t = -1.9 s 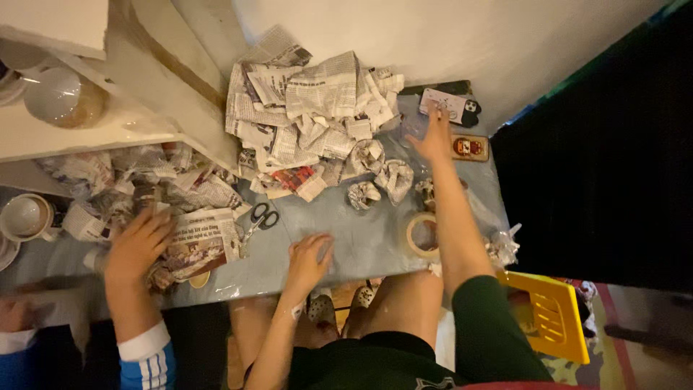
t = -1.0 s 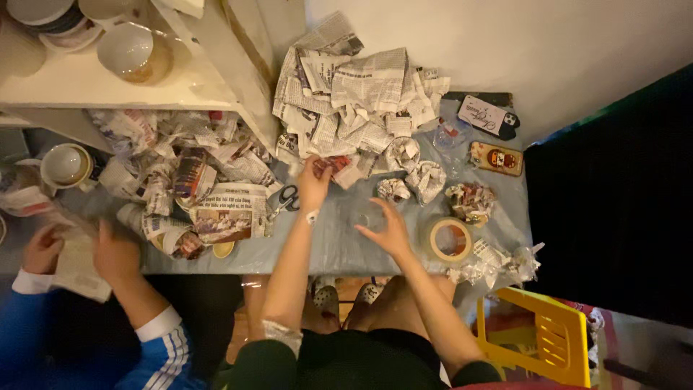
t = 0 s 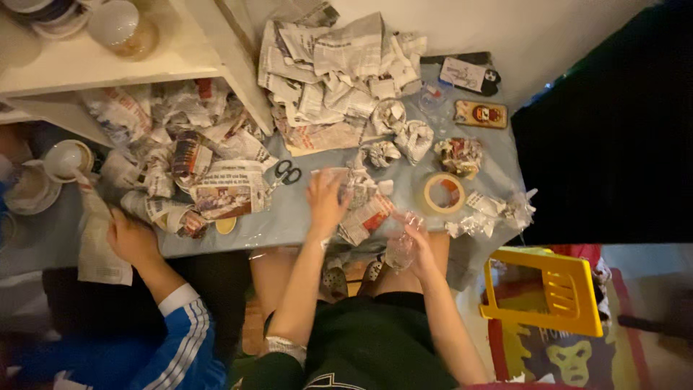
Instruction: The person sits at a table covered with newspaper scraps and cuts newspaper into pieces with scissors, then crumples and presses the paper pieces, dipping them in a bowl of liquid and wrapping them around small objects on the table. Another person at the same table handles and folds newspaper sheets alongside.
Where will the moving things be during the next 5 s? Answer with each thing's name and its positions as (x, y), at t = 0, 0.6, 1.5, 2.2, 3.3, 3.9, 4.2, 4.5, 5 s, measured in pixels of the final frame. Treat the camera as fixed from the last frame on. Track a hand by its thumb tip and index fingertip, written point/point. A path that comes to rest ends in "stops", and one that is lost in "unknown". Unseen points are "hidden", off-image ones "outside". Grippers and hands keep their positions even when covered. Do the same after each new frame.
clear glass cup: (402, 247) (365, 218) (391, 243) (405, 241) (370, 212) (378, 220) (369, 228) (365, 218) (357, 198)
newspaper sheet with red and yellow photo: (365, 216) (340, 211) (383, 227) (360, 218) (356, 195) (387, 210) (385, 218) (374, 214) (361, 170)
crumpled black-and-white newspaper scrap: (355, 182) (302, 136) (336, 156) stops
left hand: (354, 196)/(347, 174) (306, 169)/(283, 150) (372, 236)/(374, 209) (322, 199)/(335, 194) (357, 216)/(358, 211) (359, 224)/(364, 226) (365, 227)/(359, 213) (361, 237)/(356, 213) (370, 215)/(347, 170)
right hand: (408, 226)/(403, 213) (359, 188)/(352, 190) (393, 222)/(384, 220) (407, 220)/(402, 209) (366, 178)/(356, 183) (378, 203)/(390, 198) (375, 207)/(368, 201) (357, 231)/(356, 211) (370, 216)/(361, 179)

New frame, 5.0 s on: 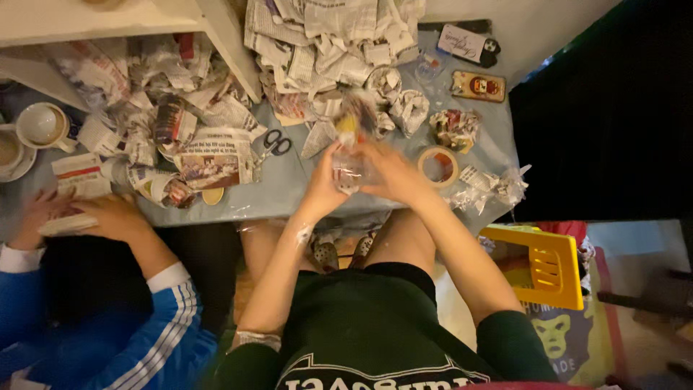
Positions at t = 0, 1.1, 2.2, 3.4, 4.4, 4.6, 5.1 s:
newspaper sheet with red and yellow photo: (353, 141) (352, 153) (352, 167) (356, 173) (350, 169) stops
left hand: (362, 189)/(339, 142) (348, 197)/(339, 171) (350, 174)/(349, 170) (347, 186)/(354, 166) (350, 197)/(350, 166) (350, 192)/(345, 157) (359, 182)/(349, 163)
right hand: (361, 189)/(353, 150) (353, 188)/(357, 172) (359, 199)/(358, 166) (378, 160)/(375, 156) (367, 194)/(361, 169) (357, 186)/(354, 158) (359, 193)/(359, 156)

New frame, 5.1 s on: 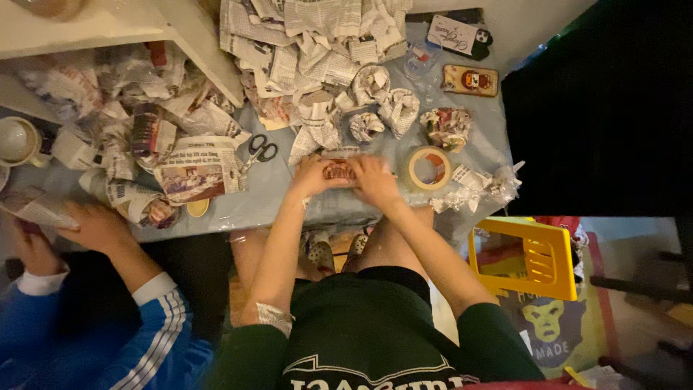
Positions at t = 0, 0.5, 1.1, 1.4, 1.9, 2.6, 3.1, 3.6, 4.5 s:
newspaper sheet with red and yellow photo: (341, 170) (342, 166) (354, 167) (363, 179) (327, 187) (247, 224) (285, 235) (308, 236) (297, 220)
strip of clear tape: hidden hidden hidden hidden hidden (349, 218) (335, 230) (320, 223) (302, 225)
left hand: (350, 183)/(340, 162) (344, 170)/(331, 155) (356, 170)/(340, 154) (357, 178)/(355, 171) (334, 184)/(335, 176) (221, 214)/(243, 197) (257, 222)/(284, 207) (294, 227)/(318, 206) (269, 202)/(295, 176)
right hand: (351, 192)/(349, 155) (344, 179)/(350, 151) (355, 184)/(368, 156) (356, 193)/(368, 166) (334, 210)/(344, 176) (338, 211)/(339, 202) (353, 231)/(357, 228) (322, 225)/(330, 209) (322, 267)/(320, 231)

